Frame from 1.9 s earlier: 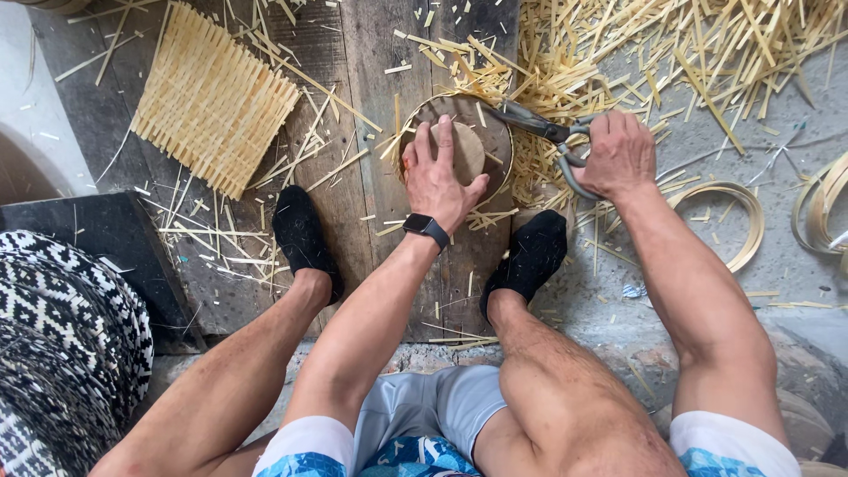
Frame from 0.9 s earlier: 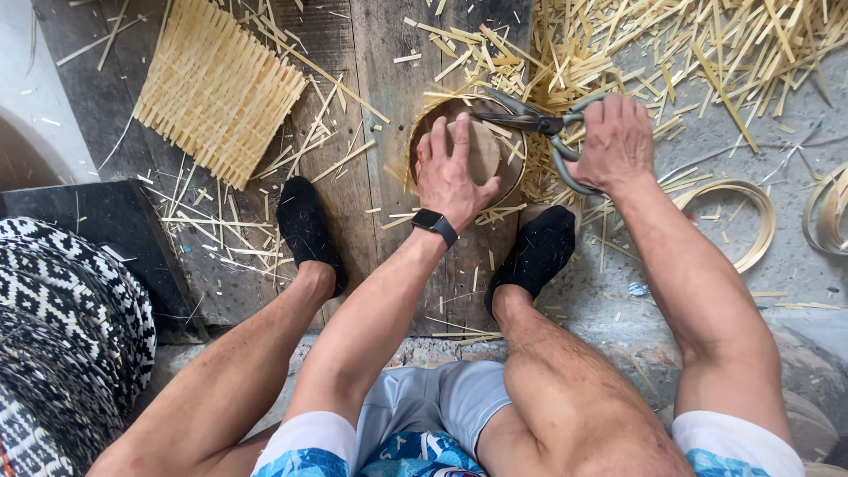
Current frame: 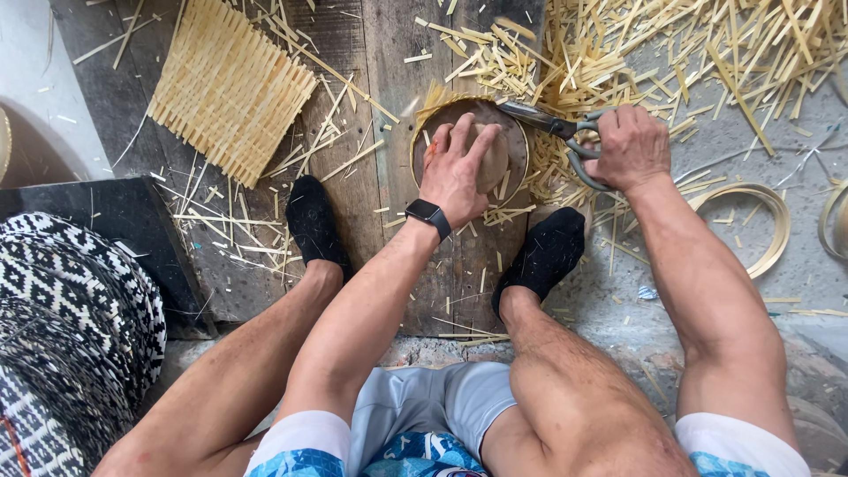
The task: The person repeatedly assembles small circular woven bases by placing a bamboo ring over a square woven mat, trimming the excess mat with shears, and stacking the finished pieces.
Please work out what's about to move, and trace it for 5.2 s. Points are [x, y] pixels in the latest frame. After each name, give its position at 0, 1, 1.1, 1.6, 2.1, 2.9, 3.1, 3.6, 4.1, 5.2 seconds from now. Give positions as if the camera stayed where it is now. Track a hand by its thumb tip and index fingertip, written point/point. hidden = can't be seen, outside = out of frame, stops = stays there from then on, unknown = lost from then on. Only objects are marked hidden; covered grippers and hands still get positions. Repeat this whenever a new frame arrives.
large metal shears: [563, 129] [556, 130] [546, 126] [557, 131] [622, 101] [662, 91] stops
round wooden mold: [469, 154] [467, 152] [471, 155] [476, 160] [476, 161] [488, 173] [489, 173] [488, 172] [497, 152] [506, 168]
round woven base with rim: [469, 154] [467, 152] [471, 154] [476, 159] [477, 161] [490, 172] [490, 172] [489, 172] [497, 154] [500, 156]
left hand: [474, 195]/[498, 129] [496, 196]/[491, 127] [493, 198]/[497, 129] [475, 212]/[514, 153] [480, 213]/[512, 155] [474, 123]/[469, 113] [476, 124]/[471, 114] [438, 171]/[435, 174] [447, 180]/[452, 186] [469, 180]/[474, 156]
right hand: [588, 141]/[612, 134] [584, 139]/[604, 134] [571, 141]/[594, 131] [575, 153]/[608, 127] [635, 128]/[659, 126] [538, 157]/[544, 152] [538, 155]/[545, 152] [539, 180]/[541, 177] [543, 183]/[541, 185] [506, 177]/[493, 187]

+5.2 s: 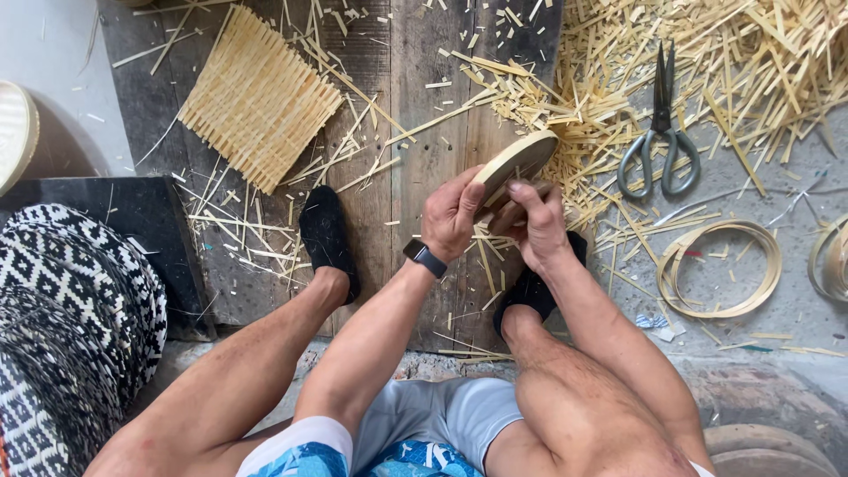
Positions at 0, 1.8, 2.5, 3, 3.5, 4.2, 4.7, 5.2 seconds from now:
round wooden mold: [514, 179] [553, 227] [462, 165] [461, 163] hidden hidden hidden hidden
square woven bamboo mat: [260, 99] [260, 99] [260, 99] [245, 78] [442, 163] [461, 165] stops
left hand: [480, 188]/[484, 167] outside [371, 132]/[367, 124] [243, 136]/[247, 132] [401, 216]/[426, 196] [344, 263]/[355, 279] [314, 282]/[315, 291] [293, 205]/[275, 200]
right hand: [515, 187]/[501, 197] [602, 230]/[566, 209] [501, 183]/[500, 193] [517, 207]/[515, 205] [529, 185]/[506, 180] [505, 190]/[515, 181] [508, 187]/[519, 174] [512, 178]/[518, 178]

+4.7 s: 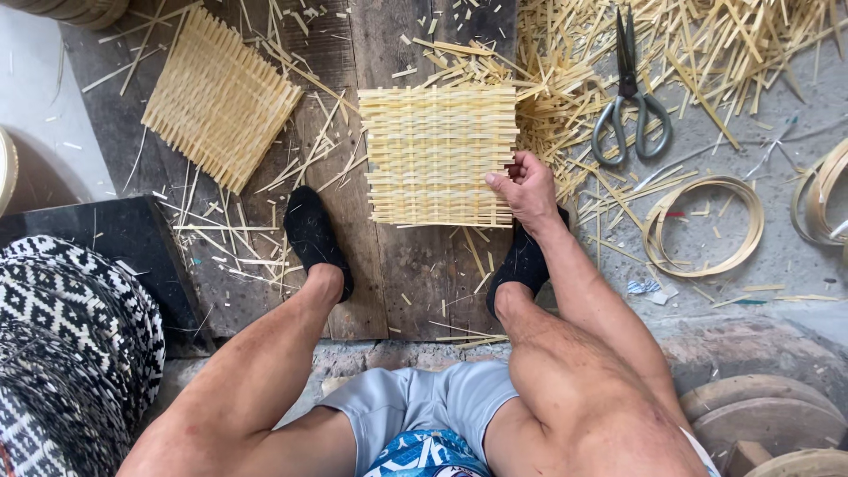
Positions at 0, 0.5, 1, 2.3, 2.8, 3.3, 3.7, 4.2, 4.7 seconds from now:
thin bamboo ring: [704, 227] [704, 227] [704, 227] [704, 227] [832, 196] [558, 299] [493, 346] [446, 163] [480, 207]
left hand: [307, 291]/[310, 300] [277, 216]/[258, 213] [386, 175]/[382, 172] [433, 221]/[440, 226] [556, 247]/[556, 231] [487, 258]/[512, 240] [374, 208]/[433, 278] [296, 180]/[338, 206] [362, 175]/[384, 207]
right hand: [488, 176]/[498, 162] [492, 167]/[498, 166] [491, 172]/[498, 171] [628, 157]/[636, 155] [772, 206]/[772, 213] [549, 293]/[563, 285] [404, 301]/[403, 303] [605, 175]/[545, 173] [568, 166]/[572, 212]

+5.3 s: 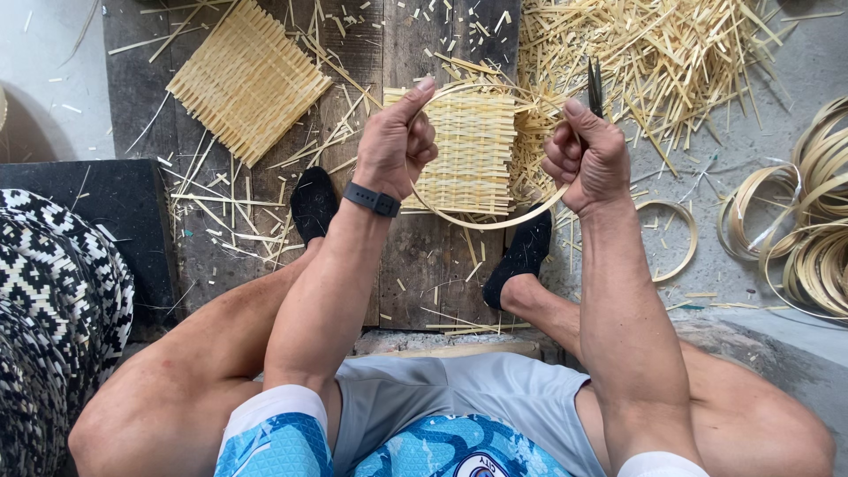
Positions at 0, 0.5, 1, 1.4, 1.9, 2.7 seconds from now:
thin bamboo ring: [488, 155] [471, 133] [476, 139] [476, 167] [448, 138] [434, 145]
left hand: [424, 84]/[413, 118] [383, 70]/[378, 119] [403, 80]/[396, 113] [421, 105]/[412, 130] [384, 102]/[390, 118] [382, 143]/[380, 136]
right hand: [576, 100]/[571, 139] [577, 101]/[565, 150] [569, 105]/[564, 153] [548, 108]/[541, 144] [505, 146]/[506, 138] [481, 150]/[486, 146]

